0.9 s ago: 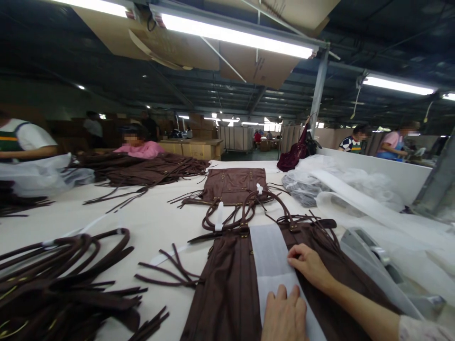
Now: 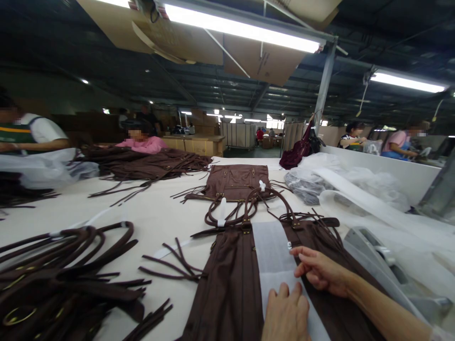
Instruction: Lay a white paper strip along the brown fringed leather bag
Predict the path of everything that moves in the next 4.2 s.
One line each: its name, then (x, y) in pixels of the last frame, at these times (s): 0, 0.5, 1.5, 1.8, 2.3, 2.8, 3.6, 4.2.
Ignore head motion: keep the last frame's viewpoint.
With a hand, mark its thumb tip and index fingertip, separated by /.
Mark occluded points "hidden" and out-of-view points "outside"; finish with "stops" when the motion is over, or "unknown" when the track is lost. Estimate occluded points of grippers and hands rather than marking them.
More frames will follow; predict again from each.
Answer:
piece of clear tape: (291, 249) (293, 249) (291, 261) (294, 257) (296, 260) stops
left hand: (309, 334)/(306, 305) (307, 324)/(304, 310) (315, 333)/(309, 307) (312, 326)/(308, 314) (313, 323)/(305, 315) (310, 328)/(308, 308) (310, 318)/(306, 313) (307, 324)/(305, 309)
right hand: (298, 255)/(293, 256) (303, 255)/(296, 257) (301, 257)/(294, 268) (306, 254)/(297, 261) (312, 251)/(299, 261) (302, 250)/(291, 262) (318, 240)/(304, 257) (303, 248)/(294, 265)

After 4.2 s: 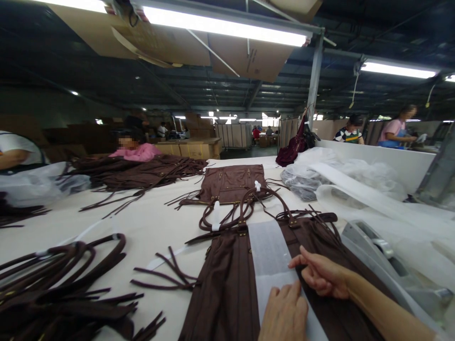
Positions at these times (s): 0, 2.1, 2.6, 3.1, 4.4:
piece of clear tape: hidden hidden (429, 261) outside (246, 273)
right hand: (299, 248)/(291, 267) (392, 238)/(405, 251) (399, 245)/(416, 258) outside (261, 264)/(263, 256)

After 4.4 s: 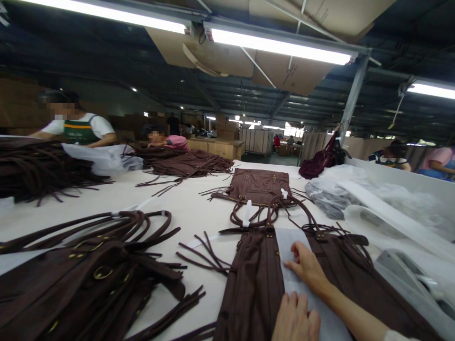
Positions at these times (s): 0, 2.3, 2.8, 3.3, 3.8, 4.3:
brown fringed leather bag: (309, 289) (376, 260) (354, 260) (360, 274) (359, 275) (347, 289)
piece of clear tape: (285, 262) hidden (353, 266) stops
left hand: (311, 321)/(311, 318) (397, 271)/(413, 279) (397, 299)/(366, 254) (414, 305)/(388, 282) (411, 320)/(400, 301) (408, 309)/(398, 301)
right hand: (288, 262)/(291, 256) (439, 314)/(416, 304) (407, 296)/(383, 291) outside outside/(446, 319) outside

